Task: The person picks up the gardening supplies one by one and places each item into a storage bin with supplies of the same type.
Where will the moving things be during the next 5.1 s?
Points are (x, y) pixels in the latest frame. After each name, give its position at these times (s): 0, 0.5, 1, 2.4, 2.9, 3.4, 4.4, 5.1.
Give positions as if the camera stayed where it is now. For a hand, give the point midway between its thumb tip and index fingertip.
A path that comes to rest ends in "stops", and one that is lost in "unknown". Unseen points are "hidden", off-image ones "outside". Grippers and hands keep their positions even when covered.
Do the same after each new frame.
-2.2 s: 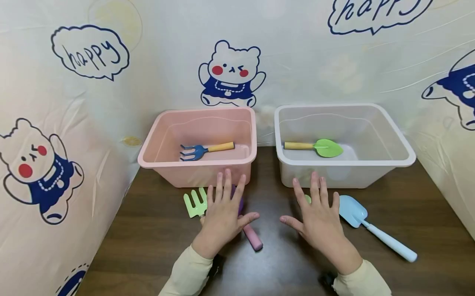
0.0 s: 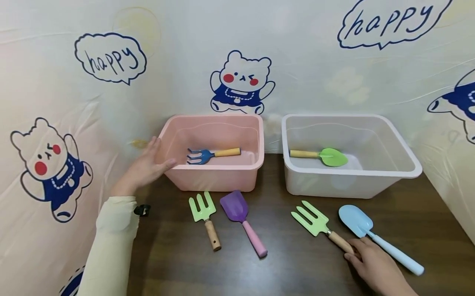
green garden fork with wooden handle: (325, 230) (322, 226) (313, 215) (301, 178) (295, 166) (279, 162) (243, 139) (231, 129)
right hand: (339, 252) (341, 241) (332, 221) (323, 186) (317, 171) (301, 166) (268, 143) (253, 132)

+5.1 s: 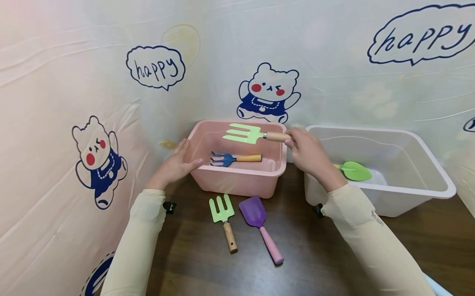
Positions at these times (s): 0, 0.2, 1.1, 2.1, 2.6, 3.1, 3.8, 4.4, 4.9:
green garden fork with wooden handle: (260, 135) (257, 134) (244, 127) (233, 130) (230, 131) (227, 151) (227, 166) stops
right hand: (278, 139) (275, 136) (261, 129) (245, 127) (241, 127) (234, 123) (239, 135) (218, 212) (215, 239)

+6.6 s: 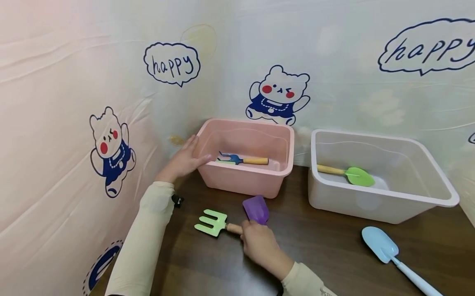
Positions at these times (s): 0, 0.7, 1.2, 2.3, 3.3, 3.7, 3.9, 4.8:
green garden fork with holed wooden handle: (224, 226) (234, 212) (245, 196) (250, 183) (252, 171) (252, 170) (249, 170) (243, 158)
right hand: (237, 236) (248, 212) (262, 196) (269, 182) (270, 172) (270, 170) (267, 169) (259, 156)

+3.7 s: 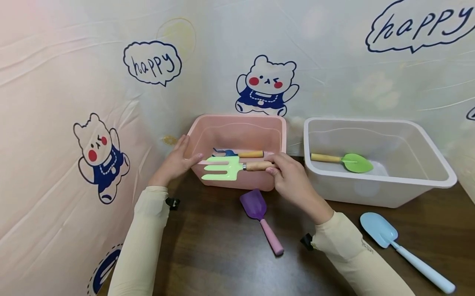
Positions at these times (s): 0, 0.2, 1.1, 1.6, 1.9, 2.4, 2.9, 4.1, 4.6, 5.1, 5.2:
green garden fork with holed wooden handle: (240, 166) (237, 167) (233, 154) (234, 145) (233, 143) (229, 146) (233, 142) (226, 145) (227, 150) (231, 160) (231, 160)
right hand: (258, 166) (255, 165) (247, 152) (249, 143) (247, 141) (243, 145) (246, 142) (238, 143) (236, 146) (237, 140) (238, 140)

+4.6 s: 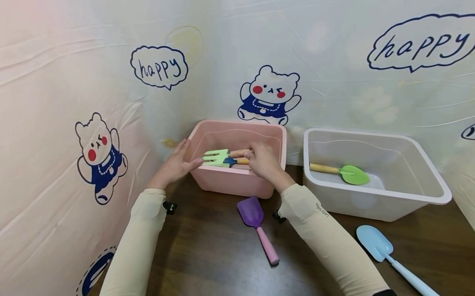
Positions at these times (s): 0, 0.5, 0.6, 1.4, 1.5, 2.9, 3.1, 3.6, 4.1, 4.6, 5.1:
green garden fork with holed wooden handle: (227, 155) (231, 166) stops
right hand: (238, 152) (239, 146) (241, 146) (270, 143) (284, 142) (368, 161) (396, 164) (419, 175) (422, 178) (423, 177) unknown

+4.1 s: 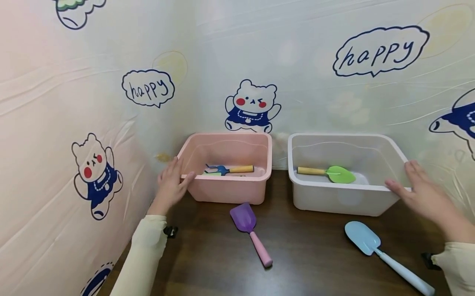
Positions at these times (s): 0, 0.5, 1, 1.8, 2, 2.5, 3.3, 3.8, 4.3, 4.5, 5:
purple shovel with pink handle: (252, 234) (252, 234) (252, 234) (252, 234) (253, 232) (253, 233) (244, 237) (238, 235) (239, 231) (244, 231) (255, 229)
left hand: (180, 164) (193, 183) (217, 207) (242, 236) (244, 238) (249, 242) (240, 251) (213, 245) (209, 235) (211, 233) (222, 228)

